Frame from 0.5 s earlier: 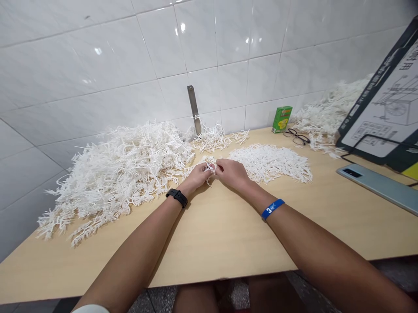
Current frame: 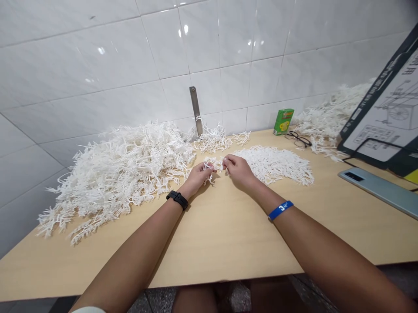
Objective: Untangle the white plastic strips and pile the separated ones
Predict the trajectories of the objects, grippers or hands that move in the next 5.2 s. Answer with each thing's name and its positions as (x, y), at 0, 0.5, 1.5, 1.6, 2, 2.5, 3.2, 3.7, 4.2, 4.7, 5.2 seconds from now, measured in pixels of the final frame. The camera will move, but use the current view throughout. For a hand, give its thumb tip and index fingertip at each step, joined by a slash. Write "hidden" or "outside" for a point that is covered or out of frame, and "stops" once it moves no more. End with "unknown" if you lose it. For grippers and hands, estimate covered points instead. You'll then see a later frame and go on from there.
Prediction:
right hand: (223, 160)/(224, 168) (234, 161)/(227, 154) (220, 166)/(220, 173) (220, 166)/(219, 173) (218, 166)/(216, 171) (220, 167)/(218, 172) (228, 160)/(226, 166) (216, 168)/(216, 172) (219, 167)/(217, 173) (219, 166)/(219, 172) (236, 153)/(235, 158)

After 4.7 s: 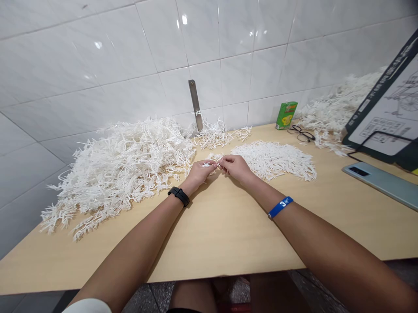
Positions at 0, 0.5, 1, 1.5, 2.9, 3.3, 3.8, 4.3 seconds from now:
small tangled bunch of white plastic strips: (212, 163) (209, 164) (210, 169) (208, 172) (216, 167) (217, 165) (216, 164) (211, 164)
left hand: (219, 165)/(217, 167) (216, 162)/(216, 163) (209, 158)/(216, 158) (207, 158)/(217, 156) (218, 167)/(220, 162) (218, 165)/(217, 169) (217, 167)/(214, 170) (215, 164)/(211, 168)
right hand: (219, 161)/(220, 168) (237, 149)/(236, 153) (232, 152)/(227, 154) (211, 170)/(210, 172) (214, 167)/(216, 165) (218, 163)/(217, 160) (222, 163)/(219, 158) (214, 165)/(217, 168)

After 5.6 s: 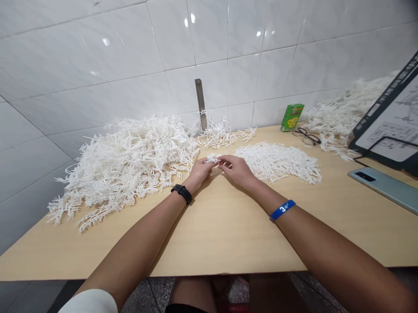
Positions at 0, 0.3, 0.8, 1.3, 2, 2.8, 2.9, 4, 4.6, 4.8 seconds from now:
left hand: (221, 162)/(214, 165) (224, 164)/(214, 169) (229, 165)/(218, 173) (225, 162)/(221, 170) (221, 164)/(216, 163) (223, 162)/(214, 168) (223, 162)/(214, 167) (226, 169)/(223, 161) (225, 163)/(216, 168) (225, 163)/(215, 168)
right hand: (219, 166)/(215, 162) (221, 162)/(219, 166) (230, 160)/(228, 167) (229, 157)/(226, 165) (221, 160)/(218, 162) (223, 159)/(220, 161) (223, 159)/(220, 161) (217, 167)/(217, 166) (223, 160)/(221, 163) (223, 160)/(220, 163)

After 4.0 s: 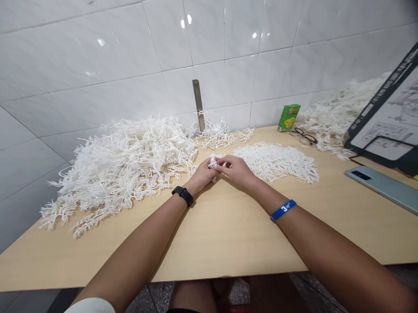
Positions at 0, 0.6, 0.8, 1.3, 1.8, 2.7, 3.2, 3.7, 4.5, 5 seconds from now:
left hand: (225, 170)/(222, 162) (223, 164)/(215, 169) (223, 164)/(214, 169) (225, 164)/(221, 163) (224, 171)/(220, 163) (222, 164)/(216, 168) (225, 163)/(217, 168) (226, 169)/(220, 166) (221, 162)/(216, 166) (220, 164)/(215, 169)
right hand: (216, 168)/(215, 167) (222, 161)/(219, 164) (221, 161)/(219, 164) (232, 158)/(226, 157) (218, 165)/(216, 165) (221, 164)/(219, 164) (224, 161)/(223, 163) (217, 163)/(218, 164) (220, 161)/(221, 167) (221, 164)/(220, 167)

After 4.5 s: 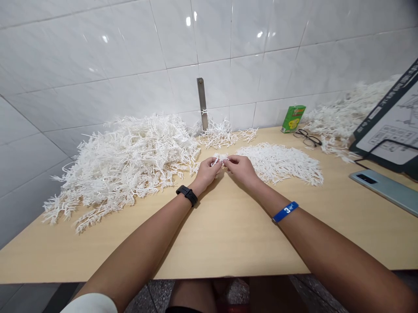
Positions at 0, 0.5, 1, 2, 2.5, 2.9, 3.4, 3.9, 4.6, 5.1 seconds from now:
left hand: (224, 162)/(219, 166) (223, 164)/(218, 168) (227, 165)/(223, 166) (225, 163)/(220, 165) (226, 162)/(218, 168) (227, 167)/(222, 166) (225, 164)/(220, 163) (223, 160)/(221, 162) (216, 155)/(220, 151) (215, 152)/(220, 149)
right hand: (224, 161)/(224, 167) (224, 163)/(223, 166) (232, 155)/(229, 158) (225, 162)/(223, 165) (236, 157)/(231, 156) (227, 162)/(225, 165) (225, 162)/(223, 167) (225, 162)/(223, 168) (215, 171)/(214, 168) (224, 157)/(223, 162)

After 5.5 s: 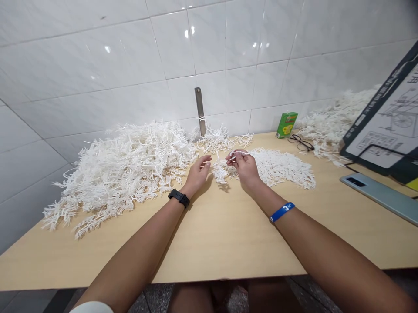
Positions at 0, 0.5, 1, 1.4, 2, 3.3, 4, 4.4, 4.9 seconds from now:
small tangled bunch of white plastic strips: (222, 171) (226, 172) (218, 167) (210, 163) (217, 167) (215, 173) (215, 175) (215, 173) (213, 172)
left hand: (210, 163)/(213, 157) (207, 161)/(209, 163) (201, 156)/(202, 158) (203, 158)/(201, 163) (205, 157)/(207, 166) (217, 163)/(211, 166) (222, 168)/(216, 170) (222, 167)/(219, 170) (222, 168)/(219, 173)
right hand: (235, 150)/(232, 154) (237, 148)/(237, 153) (235, 148)/(225, 153) (221, 158)/(217, 163) (220, 160)/(223, 164) (222, 161)/(219, 165) (221, 168)/(223, 173) (217, 167)/(220, 174) (217, 169)/(221, 174)

